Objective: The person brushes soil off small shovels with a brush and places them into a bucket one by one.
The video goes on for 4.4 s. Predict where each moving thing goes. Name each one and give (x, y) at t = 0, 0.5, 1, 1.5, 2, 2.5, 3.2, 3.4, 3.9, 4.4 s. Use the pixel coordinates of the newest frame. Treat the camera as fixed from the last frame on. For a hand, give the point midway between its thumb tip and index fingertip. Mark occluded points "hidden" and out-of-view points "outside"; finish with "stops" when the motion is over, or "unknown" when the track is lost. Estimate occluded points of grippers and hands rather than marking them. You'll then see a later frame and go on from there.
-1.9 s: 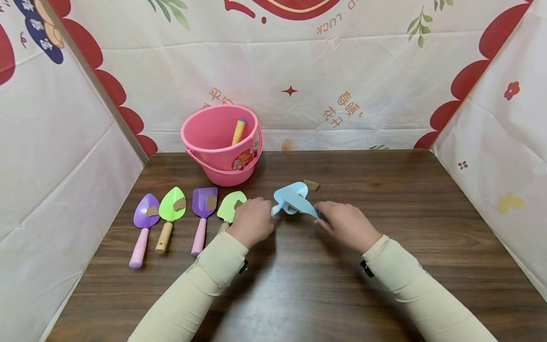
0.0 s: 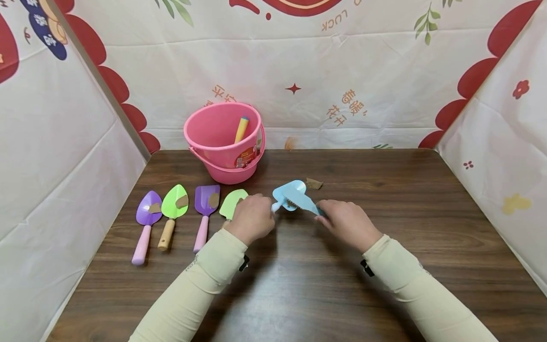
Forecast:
light blue brush: (305, 202) (309, 201) (313, 196) (304, 203) (310, 195) (319, 186) (307, 198) (309, 197) (311, 192) (302, 202)
right hand: (327, 217) (330, 214) (334, 210) (325, 215) (330, 208) (338, 201) (327, 210) (329, 209) (330, 208) (324, 214)

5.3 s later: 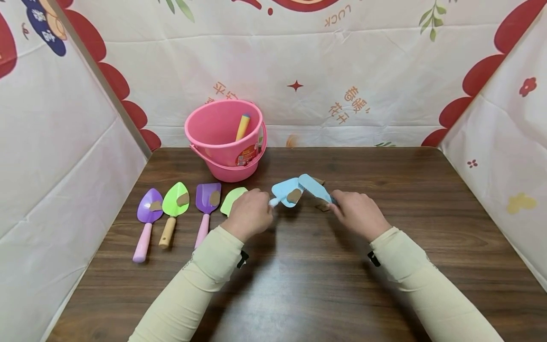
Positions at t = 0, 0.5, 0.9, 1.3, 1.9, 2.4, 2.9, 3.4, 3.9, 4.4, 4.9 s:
light blue toy shovel: (284, 194) (284, 191) (284, 193) (285, 192) (284, 194) (284, 195) (285, 193) (281, 192) (277, 184) stops
light blue brush: (318, 190) (304, 200) (314, 193) (305, 199) (311, 196) (318, 188) (303, 200) (310, 195) (317, 197) (318, 189) (319, 186)
flat brown soil patch: (294, 196) (294, 197) (295, 197) (294, 196) (294, 195) (295, 194) (298, 191) (301, 187) stops
left hand: (275, 211) (275, 209) (276, 210) (277, 209) (276, 210) (275, 210) (277, 209) (273, 205) (270, 200) stops
right hand: (339, 207) (328, 215) (336, 210) (329, 214) (334, 211) (339, 205) (326, 215) (333, 214) (341, 214) (342, 208) (340, 204)

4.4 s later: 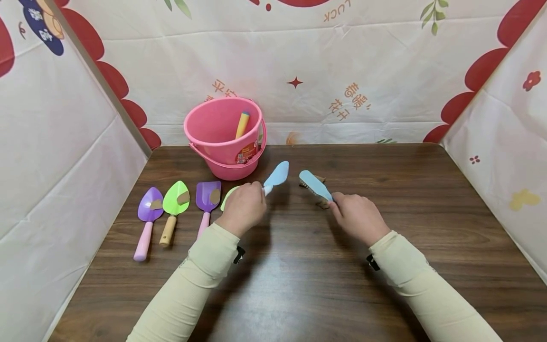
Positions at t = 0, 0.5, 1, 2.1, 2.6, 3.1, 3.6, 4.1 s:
light blue toy shovel: (273, 179) (274, 182) (274, 185) (282, 191) (282, 192) stops
light blue brush: (318, 187) (319, 184) (316, 186) (308, 192) (311, 188) (303, 196) (313, 188) (302, 199)
rounded brown soil patch: hidden hidden (284, 179) hidden (290, 186) (291, 189) (292, 193) hidden
left hand: (269, 195) (271, 195) (273, 197) (278, 202) (277, 205) (277, 212) stops
right hand: (342, 206) (340, 202) (337, 201) (328, 206) (330, 202) (323, 209) (332, 204) (322, 210)

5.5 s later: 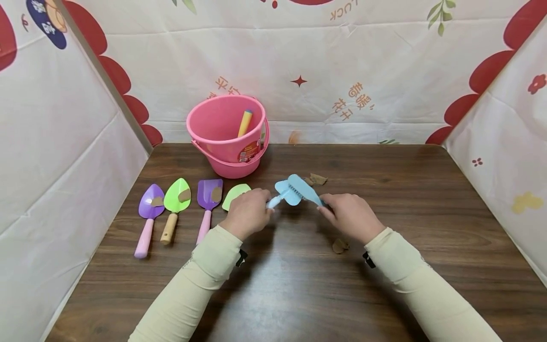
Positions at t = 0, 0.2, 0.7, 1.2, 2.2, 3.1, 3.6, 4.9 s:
light blue brush: (308, 192) (319, 189) (301, 192) (311, 186) stops
right hand: (329, 208) (340, 206) (324, 208) (333, 205) (335, 207) (331, 205) (334, 204) (328, 204)

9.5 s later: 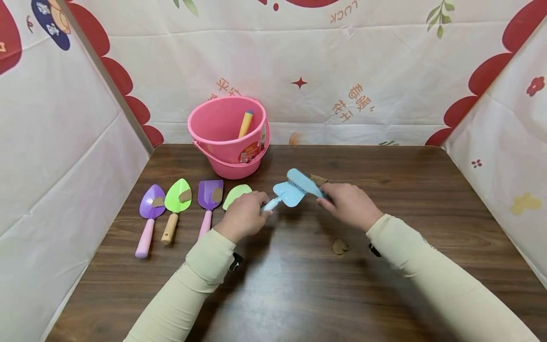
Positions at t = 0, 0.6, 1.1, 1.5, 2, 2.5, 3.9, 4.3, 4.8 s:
light blue toy shovel: (285, 196) (245, 157) (214, 127) (228, 139) (239, 128) (256, 124) (253, 129) stops
light blue brush: (309, 185) (357, 178) (363, 181) (362, 182) (352, 183) (349, 184) (331, 190) (311, 199) (297, 203)
pale green shovel with dark wooden handle: (232, 200) (232, 200) (232, 200) (232, 200) (232, 200) (232, 200) (245, 206) (265, 202) (282, 202)
left hand: (278, 212) (232, 161) (210, 120) (233, 133) (253, 130) (262, 128) (246, 223) (261, 220) (277, 220)
right hand: (330, 200) (376, 194) (384, 198) (381, 200) (372, 200) (369, 201) (351, 208) (332, 213) (322, 218)

